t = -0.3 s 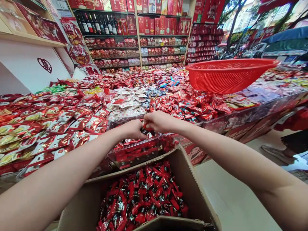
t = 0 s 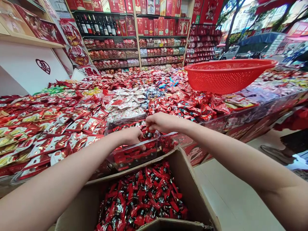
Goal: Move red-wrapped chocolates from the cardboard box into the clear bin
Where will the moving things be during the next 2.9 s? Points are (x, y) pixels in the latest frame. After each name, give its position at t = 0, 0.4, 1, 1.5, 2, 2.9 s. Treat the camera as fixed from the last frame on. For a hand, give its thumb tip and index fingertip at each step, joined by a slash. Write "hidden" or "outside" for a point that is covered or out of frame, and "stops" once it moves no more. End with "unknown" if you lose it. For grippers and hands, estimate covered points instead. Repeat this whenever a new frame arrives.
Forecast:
left hand: (145, 149)/(140, 147) (147, 153)/(140, 154) (145, 151)/(140, 153) (147, 150)/(141, 152) (142, 147)/(142, 146) (142, 147)/(141, 147)
right hand: (152, 129)/(149, 130) (151, 134)/(148, 135) (149, 137)/(144, 140) (150, 135)/(146, 136) unknown

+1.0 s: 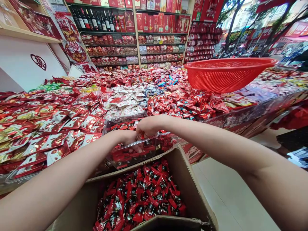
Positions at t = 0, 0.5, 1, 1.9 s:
left hand: (143, 149)/(139, 151) (146, 148)/(140, 151) (141, 145)/(140, 144) (141, 146)/(139, 146)

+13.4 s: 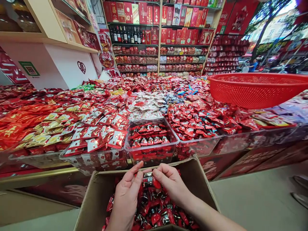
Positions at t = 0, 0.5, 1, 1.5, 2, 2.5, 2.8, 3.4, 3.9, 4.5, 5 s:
red and black wrapped chocolate: (149, 180) (151, 177) (154, 180) (145, 138) (141, 143) (143, 144) hidden hidden hidden hidden hidden
left hand: (143, 171)/(142, 161) (151, 181)/(144, 165) (150, 180)/(152, 179) (131, 206)/(134, 203) (132, 206)/(133, 203) (132, 207)/(134, 203) (129, 175)/(136, 164) (152, 147)/(148, 159) (155, 147)/(155, 158) (158, 145)/(157, 156) (150, 148)/(147, 150)
right hand: (154, 171)/(159, 181) (162, 173)/(157, 166) (159, 172)/(160, 182) (150, 132)/(147, 133) (144, 145)/(146, 146) (146, 145)/(146, 146) (150, 145)/(150, 146) (153, 144)/(150, 144) (156, 143)/(153, 144) (163, 146)/(160, 144) (159, 137)/(159, 138)

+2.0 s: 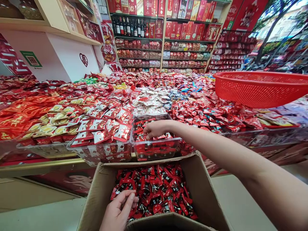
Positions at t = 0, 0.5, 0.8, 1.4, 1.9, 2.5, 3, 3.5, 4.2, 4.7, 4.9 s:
left hand: (136, 195)/(137, 193) (136, 197)/(138, 193) (136, 166)/(142, 156) (157, 141)/(153, 152) (160, 141)/(160, 151) (162, 139)/(161, 150) (154, 142)/(151, 144) (145, 154)/(144, 146) (148, 153)/(145, 146) (147, 153)/(143, 144) (154, 152)/(149, 148)
right hand: (149, 139)/(150, 140) (151, 139)/(150, 140) (154, 139)/(154, 140) (157, 138)/(154, 138) (161, 138)/(156, 138) (167, 141)/(164, 138) (164, 132)/(163, 133) (155, 141)/(153, 140) (153, 141)/(153, 140) (157, 135)/(157, 136) (160, 132)/(159, 133)

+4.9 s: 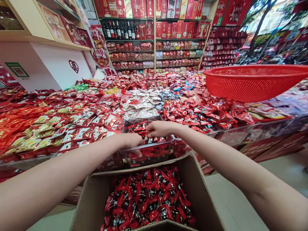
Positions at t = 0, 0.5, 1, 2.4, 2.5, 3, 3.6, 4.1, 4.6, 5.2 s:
left hand: (144, 159)/(139, 154) (148, 144)/(145, 158) (150, 146)/(146, 160) (151, 152)/(150, 155) (151, 150)/(149, 153) (153, 155)/(147, 152) (146, 158)/(145, 160) (148, 151)/(143, 160) (150, 147)/(144, 159) (143, 160)/(149, 156)
right hand: (150, 137)/(150, 138) (153, 136)/(153, 137) (152, 135)/(152, 137) (152, 133)/(152, 136) (152, 132)/(152, 136) (152, 132)/(152, 136) (152, 131)/(151, 134) stops

